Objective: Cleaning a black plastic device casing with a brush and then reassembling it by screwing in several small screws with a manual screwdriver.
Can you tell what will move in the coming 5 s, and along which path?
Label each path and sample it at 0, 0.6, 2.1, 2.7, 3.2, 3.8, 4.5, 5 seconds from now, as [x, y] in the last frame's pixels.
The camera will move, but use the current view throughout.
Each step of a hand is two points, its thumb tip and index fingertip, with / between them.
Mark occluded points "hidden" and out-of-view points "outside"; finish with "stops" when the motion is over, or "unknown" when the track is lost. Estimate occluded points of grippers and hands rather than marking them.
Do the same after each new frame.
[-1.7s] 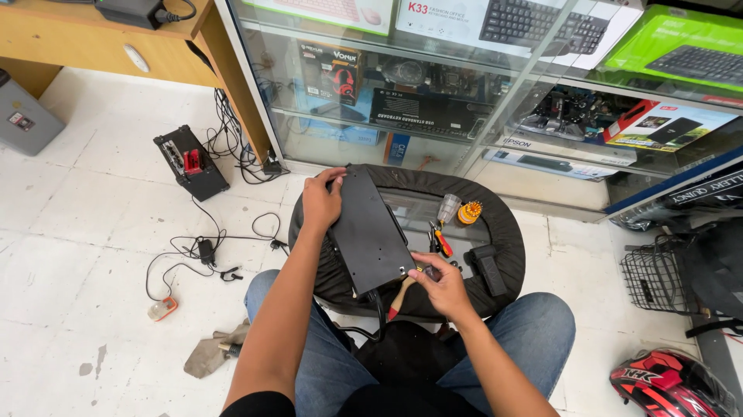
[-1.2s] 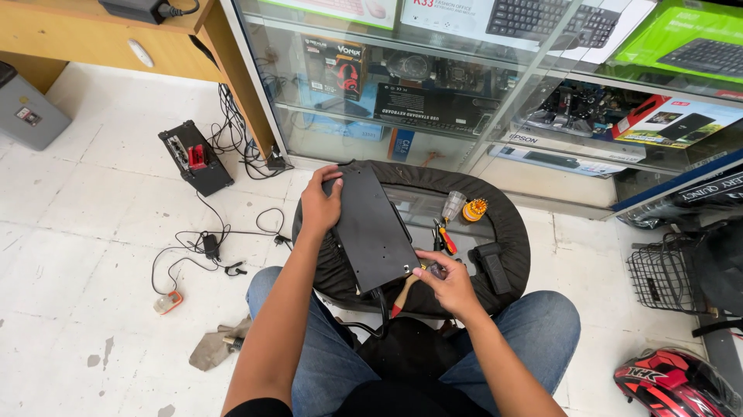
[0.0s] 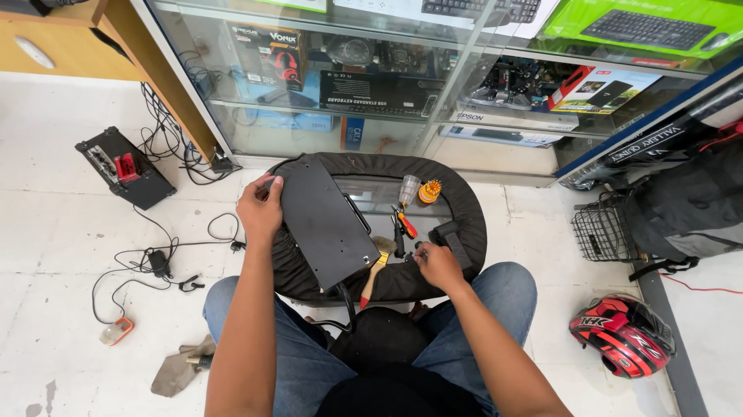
small manual screwdriver: [420, 250] [411, 249] [383, 260] stops
right hand: [417, 259]/[417, 256] [412, 253]/[414, 250] [370, 264]/[366, 260] stops

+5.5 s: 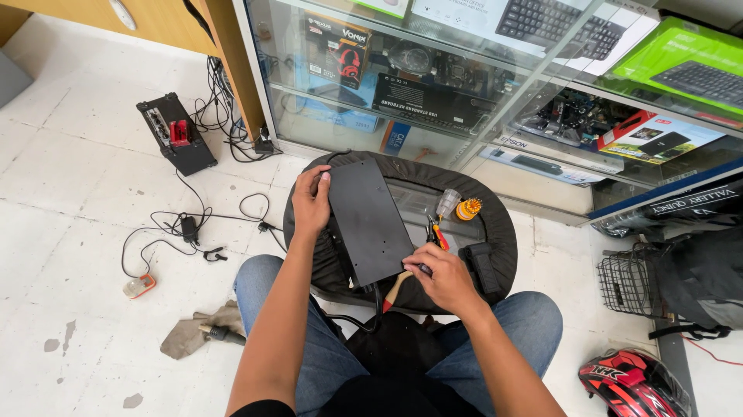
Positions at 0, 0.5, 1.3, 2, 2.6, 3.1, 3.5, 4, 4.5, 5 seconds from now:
small manual screwdriver: [423, 269] [423, 268] [456, 251] [442, 269] [458, 227] [396, 182] [384, 161] [383, 167] stops
left hand: [324, 173]/[329, 168] [325, 173]/[329, 168] [324, 173]/[327, 167] [324, 172]/[328, 166] [348, 193]/[328, 167] stops
right hand: [407, 267]/[404, 263] [406, 267]/[403, 263] [439, 241]/[439, 243] [437, 270]/[438, 268] [446, 227]/[446, 219] [383, 184]/[380, 178] [374, 166]/[372, 153] [375, 168]/[375, 158] [373, 166]/[370, 161] [370, 165]/[369, 164]

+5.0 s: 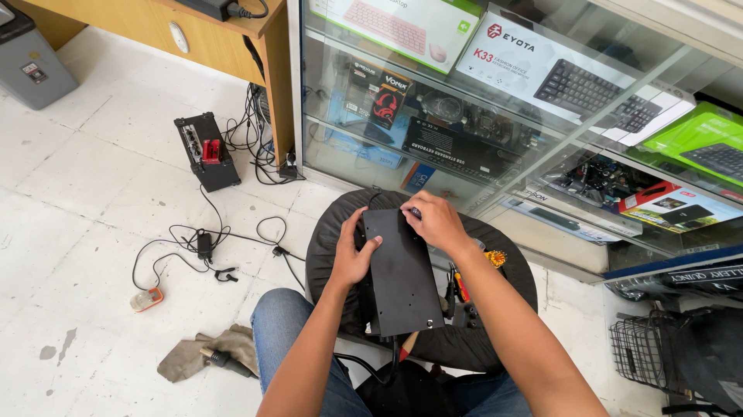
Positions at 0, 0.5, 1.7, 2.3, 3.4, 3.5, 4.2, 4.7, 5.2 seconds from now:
small manual screwdriver: [414, 213] [418, 211] [417, 214] [470, 313] [457, 314] [458, 312] [416, 320] [398, 318] [398, 314]
left hand: [379, 238]/[365, 208] [378, 238]/[365, 207] [378, 240]/[364, 210] [376, 240]/[361, 209] [407, 332]/[376, 291] [404, 330]/[379, 293] [399, 326]/[373, 296] stops
right hand: [406, 213]/[405, 211] [404, 211]/[406, 209] [402, 210]/[413, 215] [463, 314]/[461, 310] [456, 316]/[454, 312] [456, 316]/[454, 312] [402, 319]/[396, 314] [388, 317]/[389, 317] [388, 318]/[388, 317]

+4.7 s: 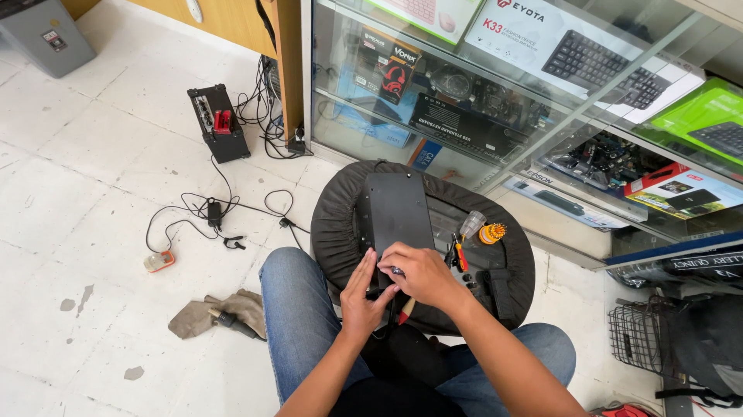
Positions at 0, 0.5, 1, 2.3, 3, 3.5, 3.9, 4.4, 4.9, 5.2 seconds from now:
small manual screwdriver: [395, 271] [395, 267] [396, 266] [396, 250] [386, 253] [394, 247] [395, 248] [395, 253] stops
left hand: [400, 285]/[374, 252] [399, 284]/[374, 252] [399, 285]/[374, 252] [397, 285]/[380, 264] [391, 280]/[377, 259] [392, 262]/[389, 244] [392, 263]/[382, 223] [396, 274]/[392, 225] [399, 271]/[396, 229] [393, 266]/[393, 231]
right hand: [386, 269]/[387, 270] [386, 270]/[385, 270] [382, 271]/[387, 268] [412, 229]/[393, 242] [373, 252]/[371, 236] [390, 253]/[383, 242] [390, 255]/[398, 244] [382, 260]/[397, 253] [386, 256]/[399, 250] [393, 255]/[385, 250]

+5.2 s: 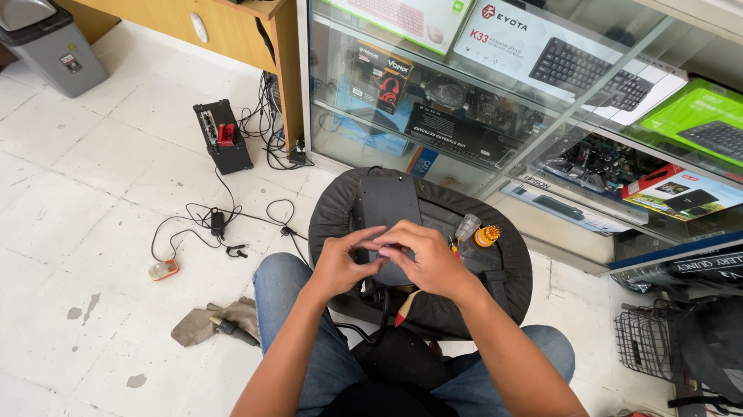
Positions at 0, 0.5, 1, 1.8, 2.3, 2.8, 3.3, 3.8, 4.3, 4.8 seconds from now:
small manual screwdriver: [381, 249] [380, 248] [381, 247] [383, 246] [385, 246] [439, 243] [443, 247] [442, 249] [443, 251] [446, 263]
left hand: [385, 263]/[385, 228] [384, 264]/[388, 232] [387, 263]/[387, 230] [388, 263]/[382, 232] [387, 262]/[383, 237] [437, 266]/[436, 229] [441, 270]/[441, 233] [438, 268]/[440, 233] [438, 270]/[440, 235] [437, 281]/[442, 236]
right hand: [383, 249]/[375, 244] [380, 251]/[378, 242] [382, 252]/[377, 243] [377, 251]/[371, 242] [373, 250]/[376, 241] [433, 247]/[433, 233] [437, 249]/[437, 238] [433, 252]/[436, 240] [434, 254]/[435, 241] [432, 266]/[449, 261]

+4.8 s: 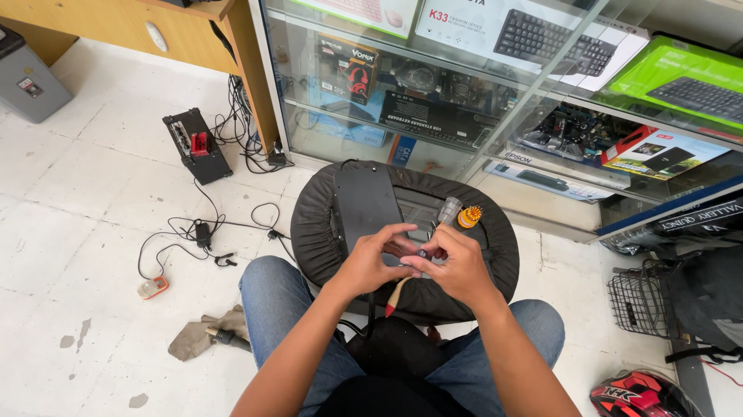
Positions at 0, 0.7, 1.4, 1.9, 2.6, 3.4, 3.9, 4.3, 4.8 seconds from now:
small manual screwdriver: [421, 253] [417, 255] [420, 250] [418, 246] [413, 252] [415, 253] [414, 256] [417, 193] [394, 142]
left hand: [416, 271]/[416, 225] [413, 268]/[425, 233] [416, 269]/[423, 232] [412, 265]/[415, 236] [417, 270]/[415, 235] [413, 270]/[416, 240] [412, 277]/[416, 239] [393, 219]/[393, 187] [376, 179]/[372, 153]
right hand: [408, 257]/[425, 250] [413, 260]/[412, 253] [412, 256]/[412, 245] [411, 254]/[410, 240] [407, 257]/[403, 249] [408, 258]/[409, 249] [406, 261]/[406, 246] [419, 190]/[419, 176] [395, 140]/[396, 127]

